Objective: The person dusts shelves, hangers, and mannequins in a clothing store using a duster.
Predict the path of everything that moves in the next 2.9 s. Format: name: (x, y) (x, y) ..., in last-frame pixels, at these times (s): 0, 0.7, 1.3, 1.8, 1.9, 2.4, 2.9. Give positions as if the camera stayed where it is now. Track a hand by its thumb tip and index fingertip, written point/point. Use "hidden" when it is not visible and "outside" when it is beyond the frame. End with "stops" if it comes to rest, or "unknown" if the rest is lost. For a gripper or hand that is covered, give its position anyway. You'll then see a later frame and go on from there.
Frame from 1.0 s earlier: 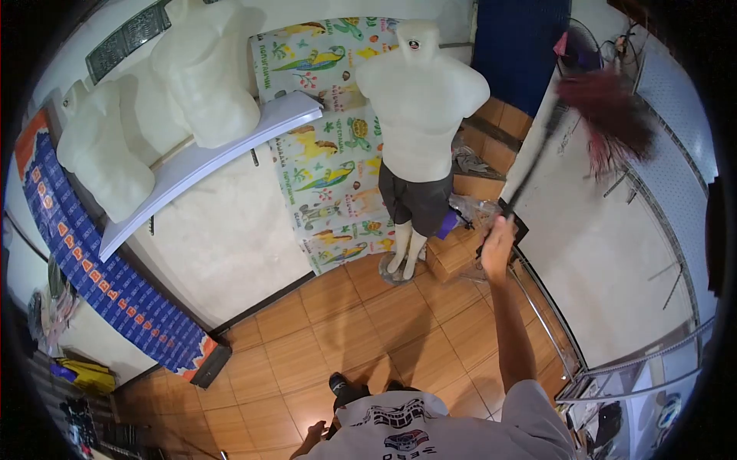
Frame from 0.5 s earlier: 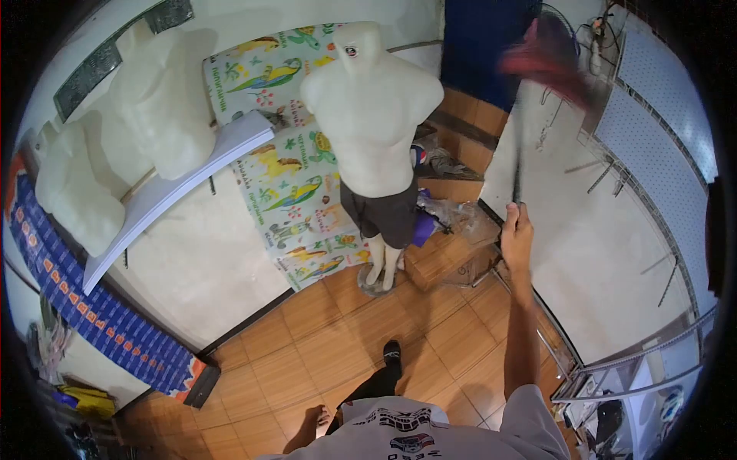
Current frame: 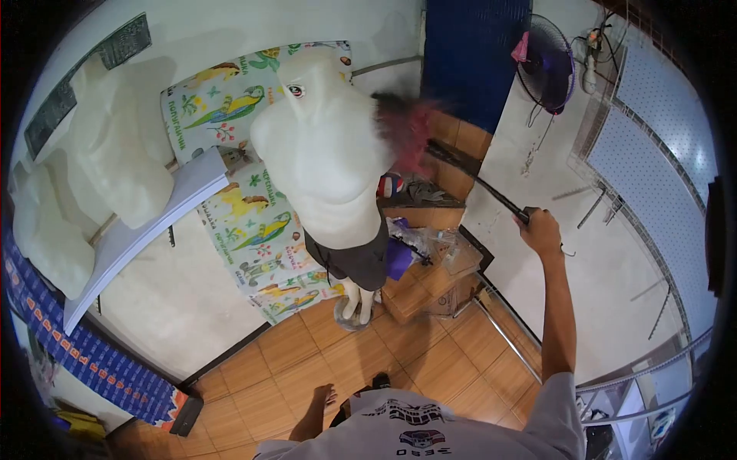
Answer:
red feather duster with black handle: (435, 149) (452, 88) (402, 157) (394, 168) (412, 129) (406, 220) (356, 176)
left hand: (332, 385)/(333, 386) (359, 402)/(358, 405) (435, 423)/(433, 423) (467, 430)/(467, 428) (470, 431)/(470, 430) (454, 434)/(451, 432) (426, 442)/(424, 439)
right hand: (519, 206)/(533, 217) (455, 155)/(458, 166) (419, 162)/(423, 159) (433, 176)/(439, 173) (439, 180)/(445, 184) (462, 251)/(470, 251) (401, 234)/(409, 251)

